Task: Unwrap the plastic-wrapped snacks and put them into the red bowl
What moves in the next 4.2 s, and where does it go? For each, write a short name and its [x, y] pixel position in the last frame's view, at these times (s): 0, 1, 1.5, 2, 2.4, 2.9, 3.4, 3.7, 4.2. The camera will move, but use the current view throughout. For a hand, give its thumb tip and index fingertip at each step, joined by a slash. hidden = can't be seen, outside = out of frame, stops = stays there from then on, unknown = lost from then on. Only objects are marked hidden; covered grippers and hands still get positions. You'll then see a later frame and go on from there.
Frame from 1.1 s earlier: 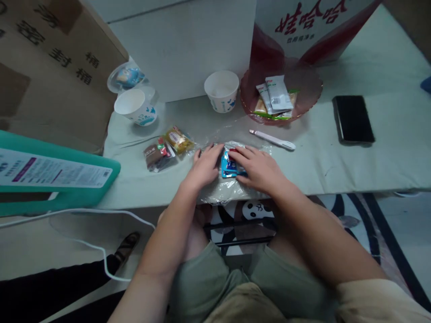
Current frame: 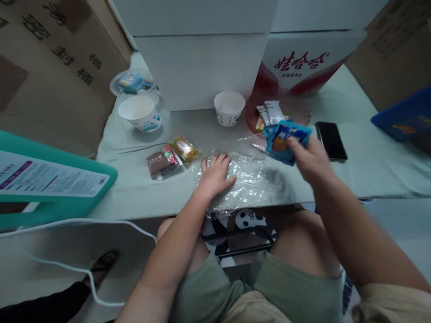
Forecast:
blue and red snack packets: [287, 141] [259, 114] stops
clear plastic wrap: [246, 179] [244, 192] [240, 178] [235, 175] [233, 176] [237, 172] [238, 172] [237, 182] [232, 172]
left hand: [234, 176]/[232, 161] [251, 224]/[245, 199] [219, 179]/[219, 181] [203, 174]/[194, 163] [221, 177]/[216, 169] [202, 148]/[213, 146] [230, 171]/[233, 159] [215, 160]/[218, 170] [227, 163]/[225, 155]
right hand: [283, 135]/[282, 131] [265, 190]/[256, 191] [266, 181]/[264, 183] [274, 167]/[284, 151] [248, 190]/[242, 159] [233, 170]/[240, 171] [245, 164]/[240, 164] [259, 166]/[250, 174] [243, 165]/[242, 168]

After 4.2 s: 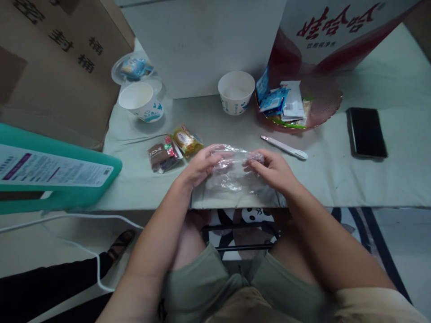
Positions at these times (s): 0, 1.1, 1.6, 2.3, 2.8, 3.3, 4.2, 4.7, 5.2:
clear plastic wrap: [234, 169] [241, 154] [239, 150] hidden hidden hidden hidden hidden hidden
yellow and blue snack packets: [187, 142] [187, 142] [187, 142] [187, 142] [187, 142] [185, 128] [215, 150] [212, 148] [225, 156]
clear plastic wrap: [187, 142] [187, 142] [187, 142] [187, 142] [187, 142] [188, 126] [215, 148] [216, 150] [236, 158]
white utility knife: [285, 148] [285, 148] [285, 148] [285, 148] [285, 148] [285, 148] [257, 149] [245, 161] [284, 149]
left hand: [227, 160]/[227, 149] [232, 157]/[232, 152] [238, 151]/[236, 144] [245, 98]/[247, 97] [213, 92]/[215, 85] [193, 136]/[197, 128] [209, 152]/[205, 140] [202, 150]/[200, 141] [214, 152]/[208, 146]
right hand: [247, 162]/[246, 164] [249, 164]/[252, 162] [256, 155]/[249, 152] [255, 153]/[250, 158] [249, 161]/[243, 165] [242, 168]/[239, 170] [266, 155]/[263, 162] [256, 166]/[253, 171] [292, 152]/[290, 143]

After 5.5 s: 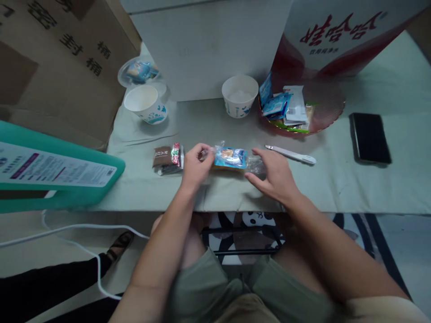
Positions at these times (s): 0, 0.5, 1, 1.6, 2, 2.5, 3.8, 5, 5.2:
yellow and blue snack packets: [230, 158] [245, 164] [240, 162] [253, 155] [314, 105] [309, 102] stops
clear plastic wrap: [239, 160] [241, 171] [230, 163] [224, 170] [231, 152] [234, 168] [241, 164] [254, 194] [248, 190]
left hand: [216, 154]/[213, 153] [199, 156]/[193, 150] [232, 169]/[231, 174] [213, 161]/[208, 172] [210, 157]/[206, 165] [209, 158]/[213, 161] [212, 155]/[208, 157] [196, 150]/[196, 159] [204, 149]/[200, 158]
right hand: [246, 173]/[248, 153] [255, 195]/[249, 194] [241, 171]/[237, 170] [246, 172]/[249, 154] [315, 117]/[319, 105] [246, 166]/[247, 162] [280, 150]/[285, 145] [300, 166]/[304, 168] [298, 162]/[308, 154]

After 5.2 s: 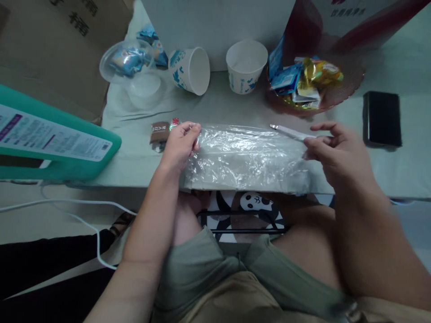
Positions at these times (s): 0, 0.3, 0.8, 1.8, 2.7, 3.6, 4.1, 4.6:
clear plastic wrap: [248, 160] [238, 179] [242, 141] [242, 142] [249, 147] [241, 151] [242, 159] [242, 144]
left hand: [203, 123]/[198, 132] [214, 133]/[210, 140] [206, 116]/[235, 129] [229, 156]/[234, 144] [233, 140]/[232, 143] [217, 138]/[220, 147] [227, 148]/[228, 134] [242, 148]/[239, 138]
right hand: [303, 139]/[314, 130] [263, 152]/[265, 130] [245, 147]/[251, 149] [260, 152]/[257, 149] [263, 146]/[267, 149] [275, 148]/[267, 143] [250, 172]/[254, 178] [251, 151]/[241, 144]

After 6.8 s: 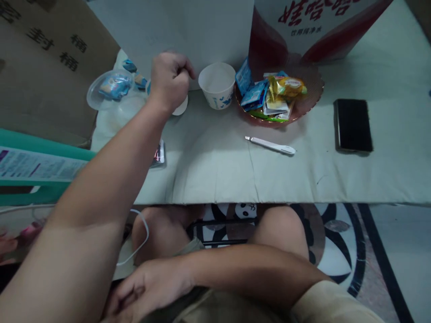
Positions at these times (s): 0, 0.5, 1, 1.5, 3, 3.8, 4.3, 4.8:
brown and red snack packets: [158, 153] [160, 151] [206, 147] [230, 147] [220, 146] [226, 163] [236, 160] [236, 160]
clear plastic wrap: [159, 155] [162, 151] [208, 148] [231, 146] [222, 146] [219, 153] [226, 156] [223, 157]
white utility knife: [271, 145] [271, 145] [271, 145] [271, 145] [232, 158] [268, 150] stops
left hand: [181, 82]/[194, 81] [165, 157]/[158, 143] [184, 149]/[190, 140] [214, 142]/[218, 141] [208, 157]/[206, 136] [196, 144]/[193, 143] [173, 137]/[170, 139] [199, 157]/[196, 153]

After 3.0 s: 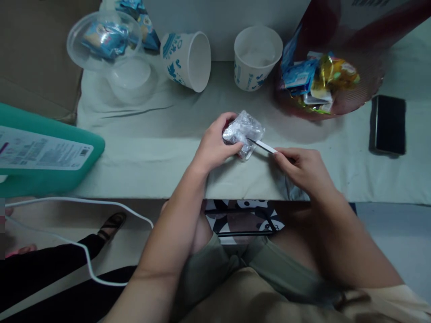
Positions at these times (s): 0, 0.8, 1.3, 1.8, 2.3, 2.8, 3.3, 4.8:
brown and red snack packets: [242, 134] [248, 153] [259, 150] [259, 150] [259, 150] [260, 153] [264, 155] [330, 103]
clear plastic wrap: [244, 134] [245, 143] [256, 147] [255, 152] [254, 168] [241, 161] [277, 157] [249, 140]
white utility knife: [268, 149] [305, 142] stops
left hand: [241, 145]/[240, 120] [229, 128]/[224, 128] [199, 116]/[196, 120] [233, 145]/[228, 139] [220, 139]/[215, 147] [230, 160]/[209, 167] [259, 162]/[240, 168] [203, 131]/[196, 132]
right hand: [273, 154]/[268, 158] [271, 156]/[261, 135] [337, 140]/[325, 135] [277, 174]/[267, 171] [268, 199]/[264, 194] [266, 178]/[260, 173] [262, 173]/[264, 140] [288, 159]/[287, 159]

